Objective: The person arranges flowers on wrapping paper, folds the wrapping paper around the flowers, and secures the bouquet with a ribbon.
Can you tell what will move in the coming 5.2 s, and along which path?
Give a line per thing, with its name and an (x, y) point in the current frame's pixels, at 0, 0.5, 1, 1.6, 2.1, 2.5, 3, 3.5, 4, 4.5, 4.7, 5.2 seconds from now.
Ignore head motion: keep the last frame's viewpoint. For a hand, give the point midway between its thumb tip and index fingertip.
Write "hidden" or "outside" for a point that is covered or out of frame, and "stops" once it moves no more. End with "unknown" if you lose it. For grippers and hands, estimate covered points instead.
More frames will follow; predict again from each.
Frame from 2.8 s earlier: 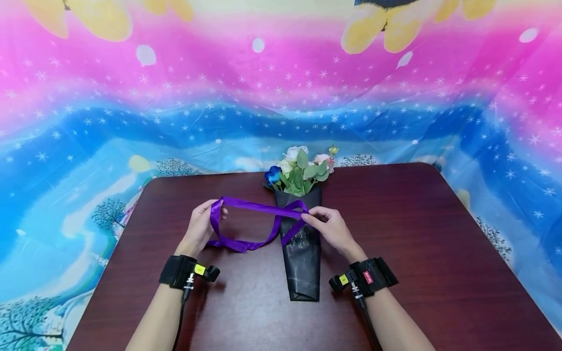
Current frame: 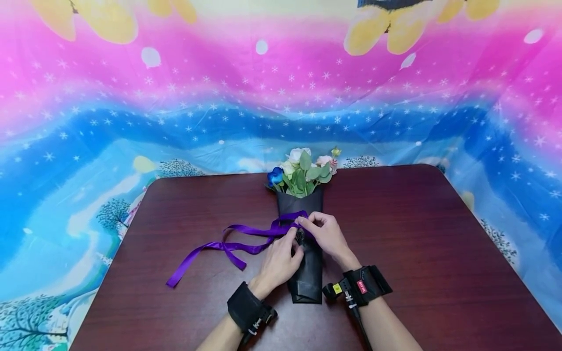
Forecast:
purple satin ribbon: (278, 228) (280, 227) (284, 224) (289, 223) (291, 233) (285, 227) (279, 223) (283, 224) (288, 227) (298, 231) (301, 232) (305, 232)
left hand: (299, 244) (302, 240) (302, 236) (291, 233) (284, 237) (265, 235) (230, 224) (227, 223) (222, 222) (218, 223) (216, 223) (207, 221)
right hand: (304, 224) (303, 226) (309, 218) (310, 219) (313, 217) (317, 215) (317, 213) (324, 211) (342, 207) (360, 199) (367, 195) (405, 193)

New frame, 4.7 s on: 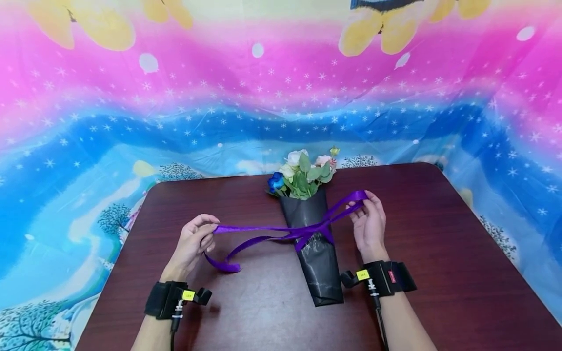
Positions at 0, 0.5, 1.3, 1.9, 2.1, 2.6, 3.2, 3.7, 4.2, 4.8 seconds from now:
left hand: (215, 225) (207, 223) (195, 220) (186, 225) (182, 226) (173, 228) (169, 231) (169, 228) (171, 231) (181, 234)
right hand: (365, 194) (402, 192) (444, 203) (444, 212) (447, 215) (453, 222) (468, 232) (467, 225) (458, 219) (471, 222)

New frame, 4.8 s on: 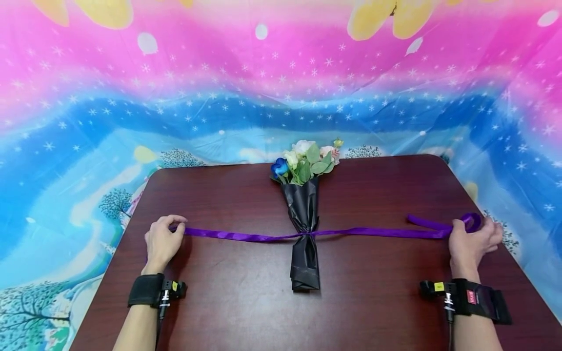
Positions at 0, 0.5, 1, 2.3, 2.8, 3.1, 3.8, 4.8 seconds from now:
left hand: (182, 223) (205, 220) (241, 224) (272, 240) (262, 236) (256, 235) (247, 225) (268, 211)
right hand: (475, 218) (430, 213) (392, 215) (353, 238) (359, 234) (360, 234) (366, 236) (368, 229)

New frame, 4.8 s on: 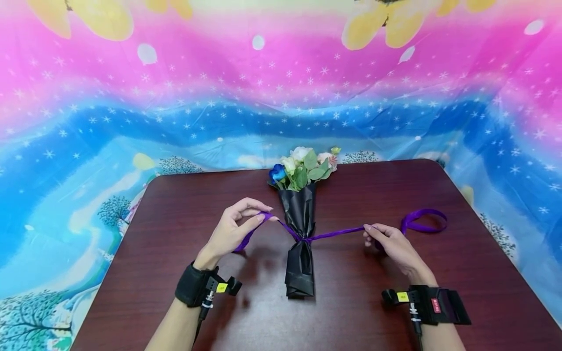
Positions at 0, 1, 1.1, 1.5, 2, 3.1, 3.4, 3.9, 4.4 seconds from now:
left hand: (265, 215) (264, 214) (260, 214) (239, 236) (251, 233) (284, 211) stops
right hand: (366, 232) (367, 232) (368, 232) (367, 231) (369, 232) (366, 222) (367, 221) (365, 221) (361, 220)

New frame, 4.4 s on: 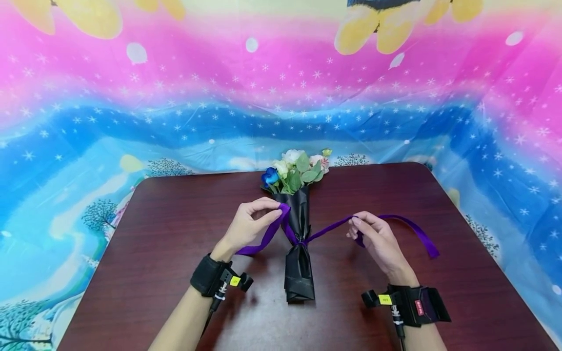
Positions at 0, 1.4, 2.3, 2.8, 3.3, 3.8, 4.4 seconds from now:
left hand: (281, 212) (279, 213) (283, 218) (287, 220) (291, 217) (297, 204) (303, 204)
right hand: (355, 223) (414, 201) (348, 171) (285, 190) (299, 201) (306, 216) (304, 223)

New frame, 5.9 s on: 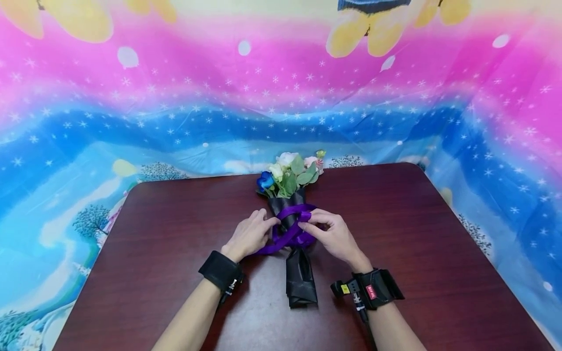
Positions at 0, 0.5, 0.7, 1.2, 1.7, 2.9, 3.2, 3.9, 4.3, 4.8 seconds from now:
purple satin ribbon: (291, 232) (290, 232) (289, 232) (290, 232) (290, 236) (287, 240) (287, 242) (287, 244) (299, 240) (298, 241)
left hand: (273, 228) (263, 228) (255, 230) (240, 215) (228, 212) (220, 198) (235, 199) (278, 231) (300, 251) (298, 265)

